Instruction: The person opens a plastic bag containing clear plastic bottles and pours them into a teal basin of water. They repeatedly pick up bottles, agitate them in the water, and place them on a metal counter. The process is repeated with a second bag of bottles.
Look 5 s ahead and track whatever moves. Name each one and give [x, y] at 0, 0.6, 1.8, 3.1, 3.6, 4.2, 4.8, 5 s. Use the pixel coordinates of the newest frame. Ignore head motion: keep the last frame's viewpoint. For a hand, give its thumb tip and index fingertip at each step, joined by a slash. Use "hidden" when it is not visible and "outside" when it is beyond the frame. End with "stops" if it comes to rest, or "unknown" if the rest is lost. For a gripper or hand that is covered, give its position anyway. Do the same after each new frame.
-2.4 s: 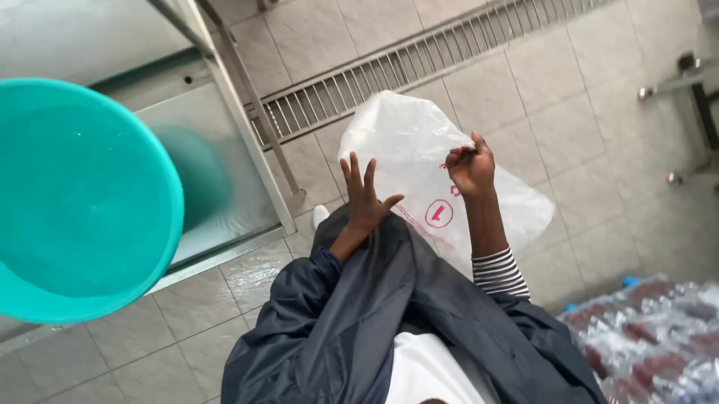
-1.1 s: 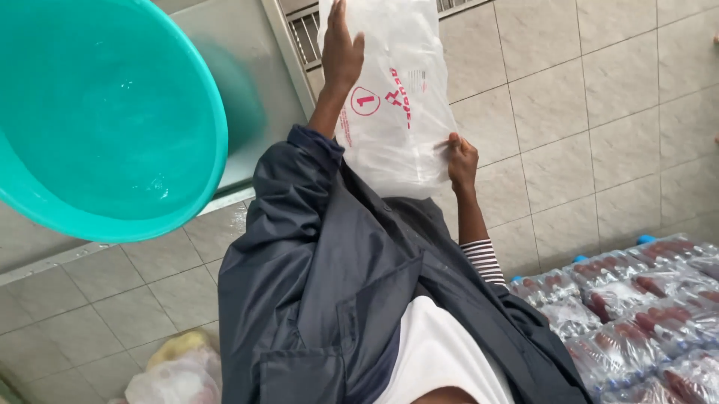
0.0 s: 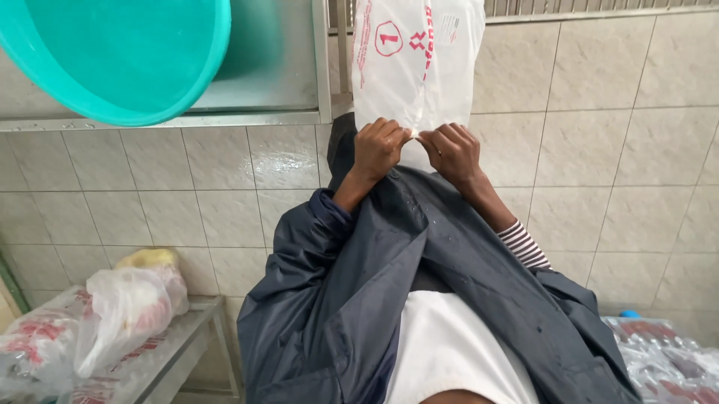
white plastic bag of bottles with red print: [416, 67] [407, 74] [403, 51] [396, 67] [405, 65] [395, 70] [408, 85] [398, 88]
left hand: [414, 133]/[402, 138] [348, 120]/[349, 123] [378, 100]/[389, 90] [407, 122]/[402, 125] [404, 153]/[397, 154] [424, 152]/[418, 153] [422, 190]/[417, 189] [410, 196]/[417, 175]
right hand: [418, 136]/[423, 137] [457, 118]/[450, 123] [406, 98]/[409, 96] [397, 113]/[403, 113] [410, 118]/[414, 117] [410, 105]/[406, 100] [435, 116]/[450, 130] [413, 174]/[422, 168]

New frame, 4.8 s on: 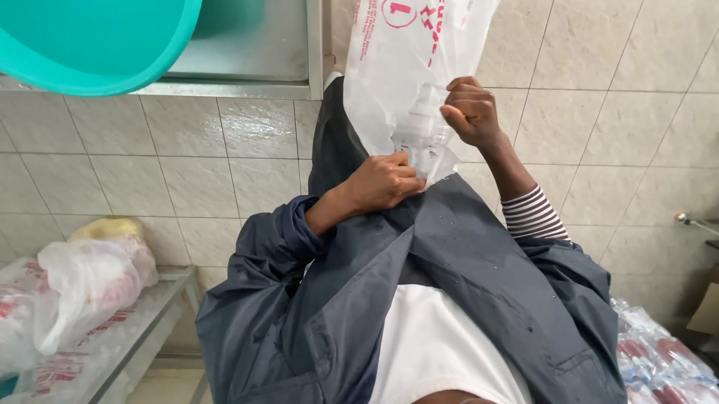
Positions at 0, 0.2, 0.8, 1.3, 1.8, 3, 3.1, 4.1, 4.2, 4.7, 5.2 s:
white plastic bag of bottles with red print: [413, 73] [404, 77] [428, 90] [433, 88] [436, 26] [422, 14] [421, 14] outside outside outside outside
left hand: [424, 189]/[417, 186] [407, 189]/[416, 168] [396, 185]/[385, 189] [425, 91]/[418, 46] [410, 45]/[415, 46] outside outside outside outside outside outside
right hand: [439, 108]/[451, 123] [417, 174]/[424, 165] [451, 157]/[473, 166] [454, 177]/[485, 182] [453, 24]/[461, 34] [442, 28]/outside [420, 8]/outside outside outside outside outside

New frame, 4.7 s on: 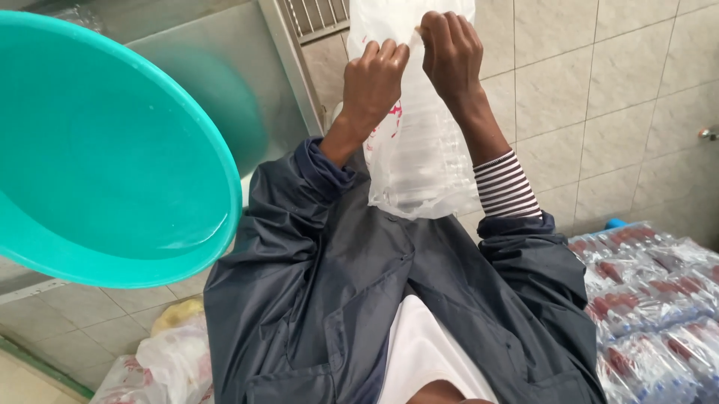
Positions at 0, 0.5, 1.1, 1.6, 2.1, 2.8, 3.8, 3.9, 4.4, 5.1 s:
white plastic bag of bottles with red print: [416, 107] [412, 105] [413, 107] [403, 105] [407, 105] [411, 99] [400, 106] [404, 115] [415, 99] [426, 96]
left hand: [380, 61]/[395, 63] [376, 72]/[384, 86] [398, 13]/[390, 18] [398, 17]/[386, 29] [380, 35]/[379, 39] [379, 19]/[374, 31] outside outside [418, 22]/[410, 35] [425, 25]/[401, 38]
right hand: [422, 22]/[426, 29] [435, 5]/[434, 20] [472, 52]/[450, 49] outside/[407, 19] outside/[393, 11] [387, 34]/[394, 42] [390, 85]/[401, 84] [412, 75]/[423, 74] outside/[436, 15] outside

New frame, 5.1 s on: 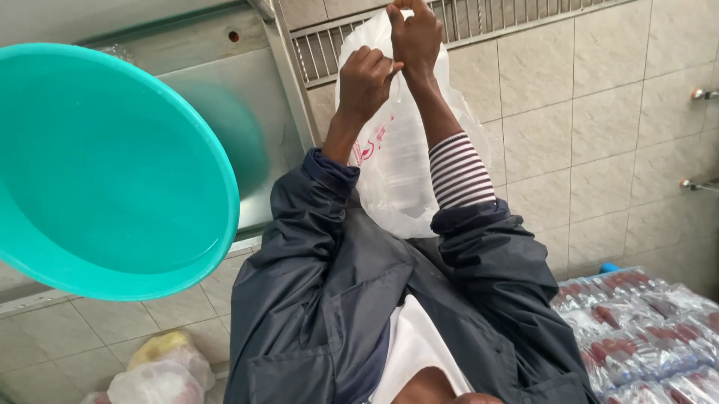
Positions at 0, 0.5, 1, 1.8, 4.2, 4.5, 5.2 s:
white plastic bag of bottles with red print: [404, 126] [404, 125] [395, 123] [393, 133] [394, 146] [391, 155] [383, 171]
left hand: [401, 64]/[381, 75] [396, 67]/[379, 79] [355, 70]/[363, 76] [363, 91]/[343, 84] [385, 215]/[383, 214] [350, 167]/[340, 173] [368, 251]/[364, 255]

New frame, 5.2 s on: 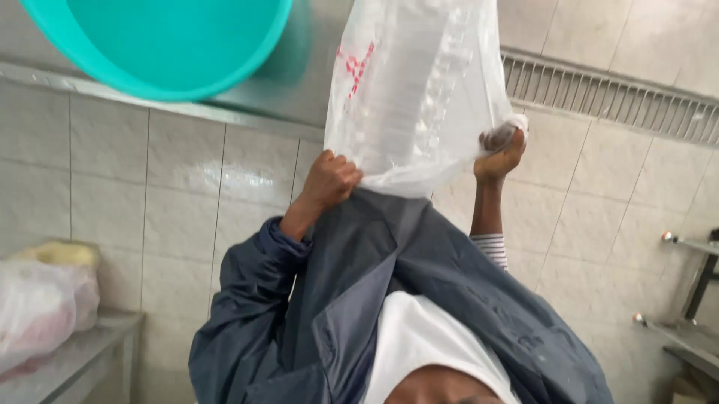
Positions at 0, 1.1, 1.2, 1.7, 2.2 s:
white plastic bag of bottles with red print: [418, 88] [398, 100] [399, 100] [415, 93] [421, 41]
left hand: [360, 175]/[354, 176] [354, 177]/[360, 161] [358, 171]/[364, 151] [361, 155]/[365, 144] outside
right hand: [527, 126]/[510, 123] [428, 185]/[429, 172] [429, 181]/[433, 175] [428, 161]/[433, 165] outside

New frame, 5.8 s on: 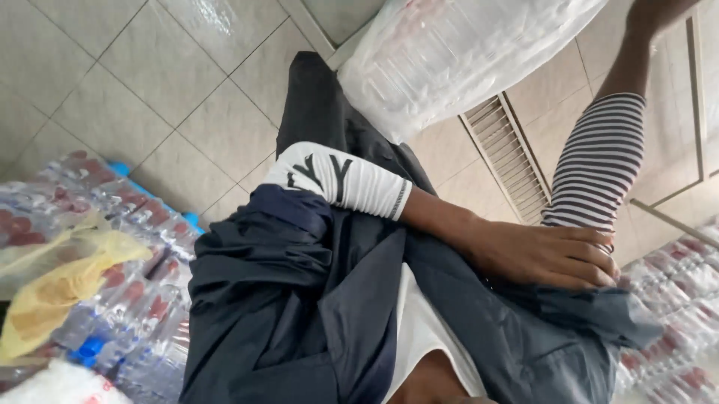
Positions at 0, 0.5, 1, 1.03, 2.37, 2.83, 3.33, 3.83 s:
bunch of clear plastic bottles: hidden [420, 94] [433, 80] [432, 81] [438, 63] outside outside hidden
left hand: [560, 278]/[599, 277] [395, 98]/[374, 100] [415, 96]/[391, 92] [418, 99]/[393, 92] [420, 61]/[400, 42] outside outside [453, 57]/[451, 54]

